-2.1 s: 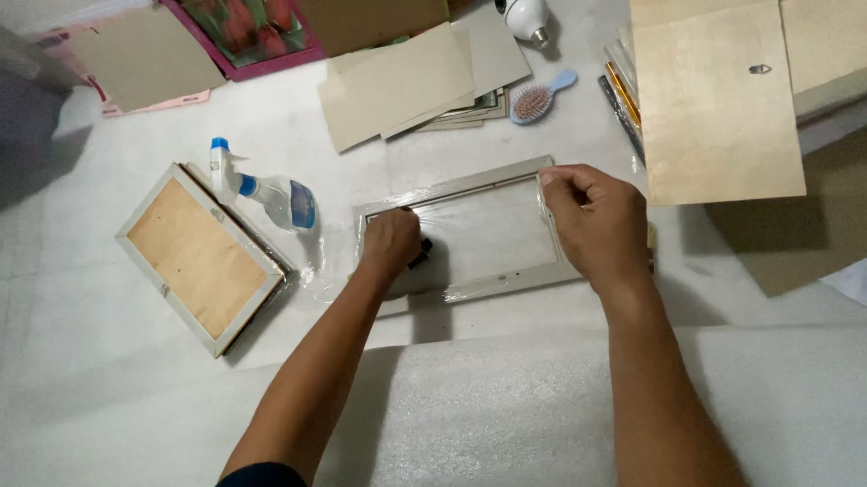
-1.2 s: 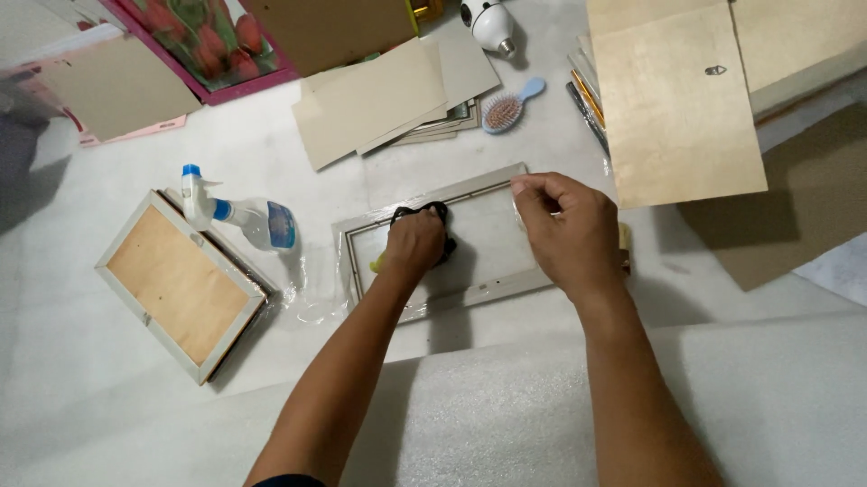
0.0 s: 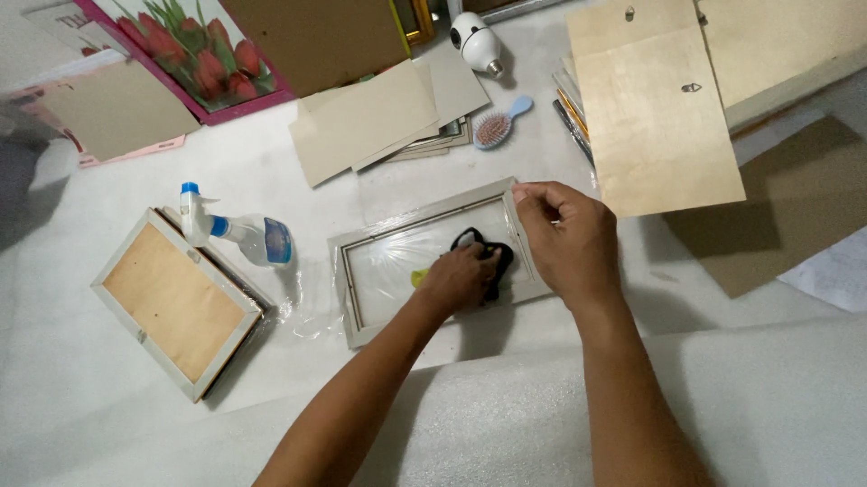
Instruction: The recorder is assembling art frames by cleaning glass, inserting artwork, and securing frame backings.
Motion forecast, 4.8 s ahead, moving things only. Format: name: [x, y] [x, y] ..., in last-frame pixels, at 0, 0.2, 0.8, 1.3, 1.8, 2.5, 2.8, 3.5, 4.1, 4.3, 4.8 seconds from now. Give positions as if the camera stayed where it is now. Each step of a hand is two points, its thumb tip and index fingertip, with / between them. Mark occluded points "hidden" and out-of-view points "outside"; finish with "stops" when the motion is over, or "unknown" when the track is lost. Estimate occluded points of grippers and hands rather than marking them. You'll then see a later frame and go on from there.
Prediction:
yellow-green and black cloth: [474, 266] [478, 266] [478, 237] [441, 252] [422, 280] [385, 274] [395, 292] [455, 251] [356, 218] [338, 191] [314, 206]
left hand: [484, 278]/[497, 257] [488, 279]/[500, 269] [489, 240]/[498, 219] [446, 262]/[449, 244] [431, 281]/[433, 259] [390, 272]/[381, 273] [400, 293]/[391, 298] [463, 249]/[460, 239] [367, 217]/[373, 201] [360, 198]/[369, 174] [386, 189]/[380, 179]
right hand: [527, 201]/[516, 197] [530, 200]/[520, 196] [526, 193]/[518, 192] [531, 201]/[521, 199] [531, 203]/[523, 201] [530, 205]/[519, 200] [527, 197]/[515, 195] [517, 206]/[508, 202] [514, 209]/[507, 207] [515, 207]/[509, 205] [498, 210]/[492, 211]

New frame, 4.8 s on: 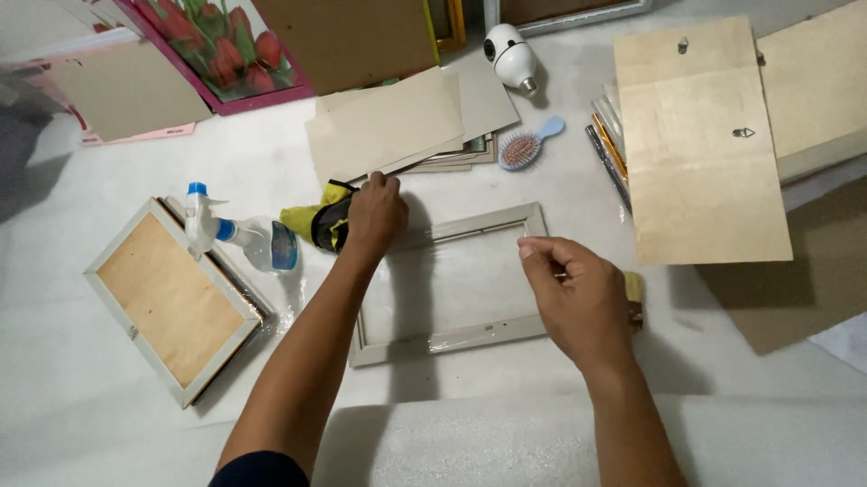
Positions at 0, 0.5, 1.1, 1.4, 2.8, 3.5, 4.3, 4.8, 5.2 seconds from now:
art print with grey-beige back: hidden [416, 149] [419, 147] [420, 141] [429, 147] [429, 147] [371, 199] [452, 280] [466, 309]
grey-beige cardboard sheet: [383, 129] [382, 115] [380, 119] [381, 114] [382, 116] [382, 116] [407, 120] stops
left hand: [397, 203]/[391, 192] [395, 185]/[385, 148] [404, 175]/[397, 150] [406, 166]/[391, 140] [407, 167]/[398, 167] [406, 163]/[406, 154] [366, 290]/[359, 294] [338, 304]/[336, 295] [389, 337]/[375, 298]
right hand: [532, 252]/[523, 250] [524, 257]/[516, 254] [516, 258]/[507, 256] [516, 260]/[508, 259] [515, 262]/[507, 261] [509, 264]/[504, 263] [487, 286]/[502, 273] [552, 292]/[554, 251] [564, 289]/[568, 258]

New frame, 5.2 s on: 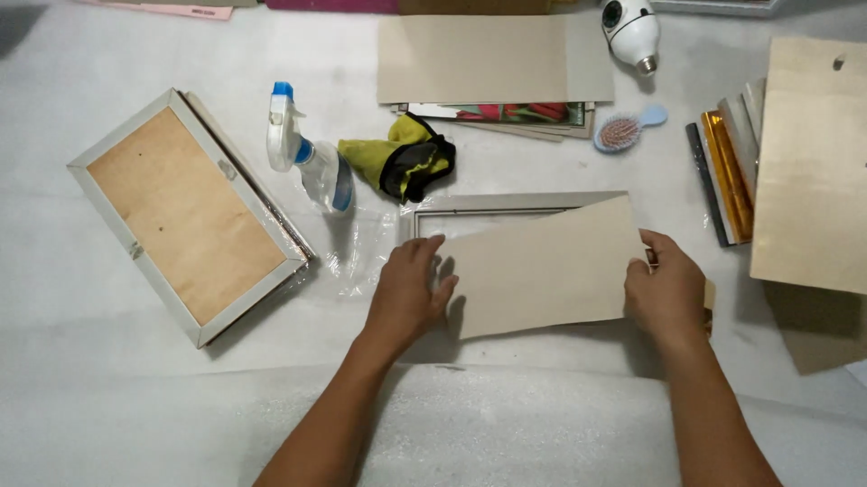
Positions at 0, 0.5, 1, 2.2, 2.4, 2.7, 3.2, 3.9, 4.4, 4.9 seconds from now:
art print with grey-beige back: [535, 268] [527, 260] [521, 258] [515, 256] [515, 257] [514, 255] [512, 255] [515, 255] [523, 259] [526, 254]
left hand: [453, 281]/[441, 238] [463, 311]/[461, 264] [465, 318]/[451, 264] [474, 307]/[465, 255] [472, 308]/[464, 256] [469, 310]/[461, 257] [468, 313]/[460, 259] [469, 313]/[461, 258] [467, 287]/[456, 248] [455, 280]/[464, 237]
right hand: [636, 267]/[641, 238] [598, 284]/[620, 249] [579, 309]/[582, 264] [552, 282]/[571, 234] [550, 287]/[568, 237] [540, 301]/[550, 221] [524, 292]/[566, 216] [547, 305]/[565, 229] [592, 307]/[606, 274] [613, 284]/[595, 248]

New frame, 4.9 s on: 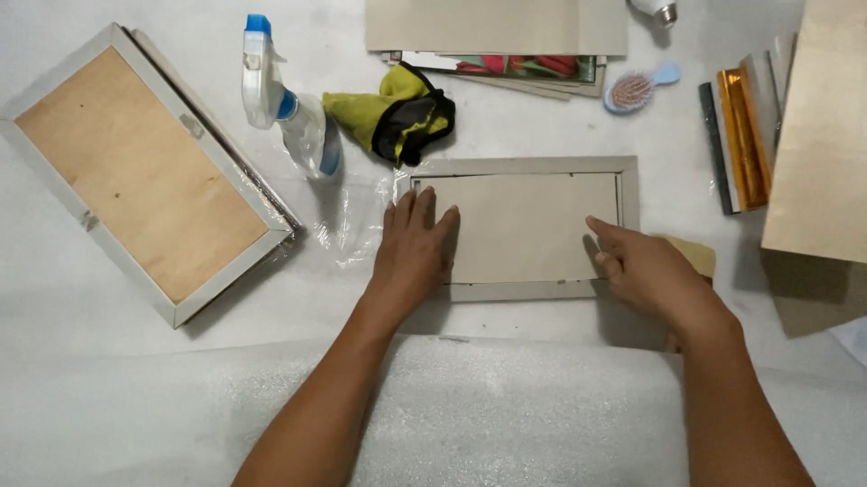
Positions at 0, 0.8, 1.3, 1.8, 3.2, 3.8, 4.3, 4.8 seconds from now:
clear plastic film: [349, 225] [349, 225] [349, 225] [349, 225] [498, 217] [498, 230] [490, 231] [489, 230]
left hand: [441, 256]/[452, 209] [343, 202]/[312, 173] [306, 233]/[282, 200] [290, 218]/[290, 237] [410, 217]/[377, 203] [410, 211]/[386, 213] [392, 224]/[376, 218] [399, 232]/[396, 222]
right hand: [612, 261]/[592, 222] [572, 277]/[572, 244] [585, 276]/[589, 231] [595, 277]/[597, 229] [617, 233]/[654, 213] [587, 230]/[638, 231] [591, 238]/[631, 230] [590, 234]/[627, 230]

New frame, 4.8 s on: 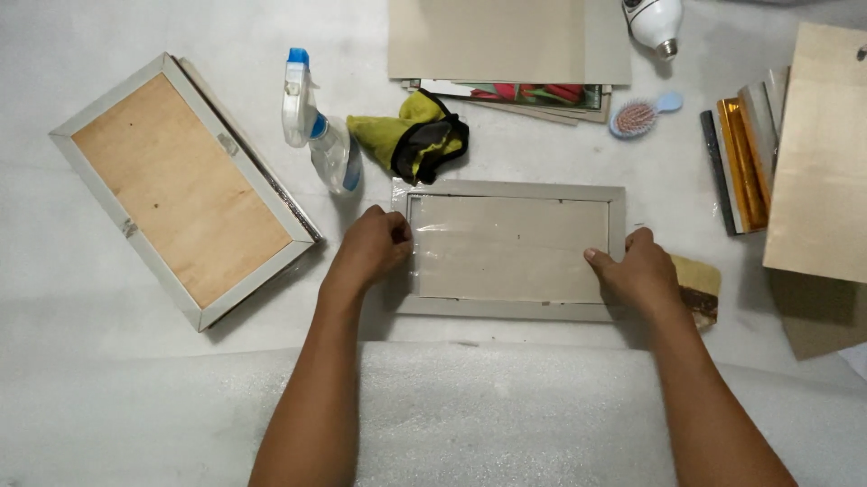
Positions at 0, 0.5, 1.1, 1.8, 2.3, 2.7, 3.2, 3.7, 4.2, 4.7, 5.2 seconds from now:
grey picture frame with glass: [509, 250] [510, 250] [496, 239] stops
plywood backing board with metal hangers: [824, 156] [824, 156] [824, 156] [862, 156] [862, 71] [689, 147] [577, 255] [573, 270] [581, 278] [580, 264] [535, 236]
clear plastic film: [494, 248] [496, 247] [495, 246] [504, 244] [415, 285] stops
left hand: [408, 247]/[405, 238] [407, 246]/[406, 234] [410, 246]/[406, 235] [416, 226]/[402, 223] [434, 232]/[427, 220] [491, 324]/[482, 296] [457, 355]/[442, 324] [462, 361]/[451, 329] [445, 420]/[450, 383] [416, 432]/[412, 365] [409, 217]/[358, 177]
right hand: [592, 253]/[629, 249] [600, 257]/[629, 252] [598, 241]/[634, 232] [812, 235]/[775, 238] [825, 199]/[808, 196] [740, 242]/[734, 230] [652, 306]/[641, 290] [632, 309]/[627, 285] [654, 325]/[647, 303] [668, 313]/[659, 292] [672, 256]/[655, 236]

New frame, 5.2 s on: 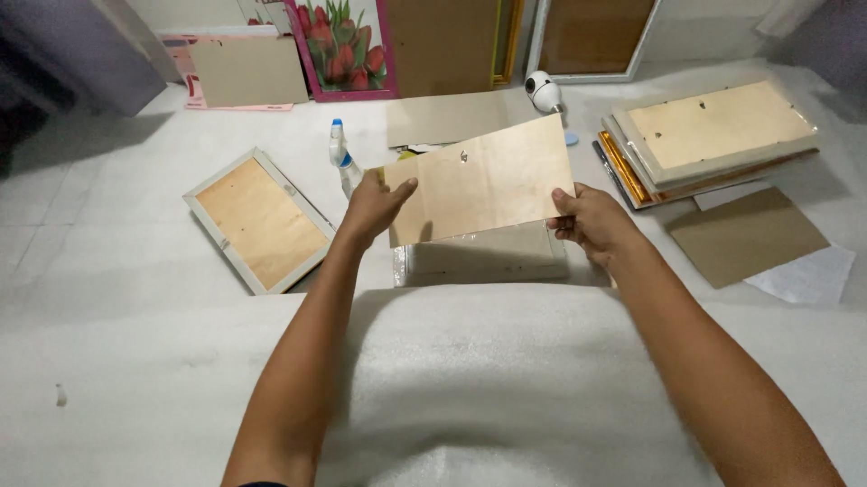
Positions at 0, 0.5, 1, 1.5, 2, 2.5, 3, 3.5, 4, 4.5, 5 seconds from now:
plywood backing board with metal hangers: [478, 181] [470, 203] [440, 222] [438, 237] [441, 233] [445, 239] [459, 239] [472, 239] stops
left hand: [413, 182]/[385, 178] [407, 225]/[390, 226] [380, 229]/[372, 222] [375, 241]/[367, 237] [398, 238]/[370, 235] [409, 250]/[372, 245] [416, 253]/[387, 240] [414, 255]/[401, 243] [416, 259]/[402, 231] [431, 263]/[411, 236] [427, 264]/[409, 236]
right hand: [558, 190]/[555, 191] [548, 206]/[551, 211] [534, 234]/[532, 229] [532, 254]/[532, 258] [539, 264]/[538, 265] [525, 246]/[560, 232] [527, 254]/[556, 236] [541, 256]/[557, 236] [545, 254]/[557, 235] [537, 263]/[539, 237] [528, 272]/[521, 241]

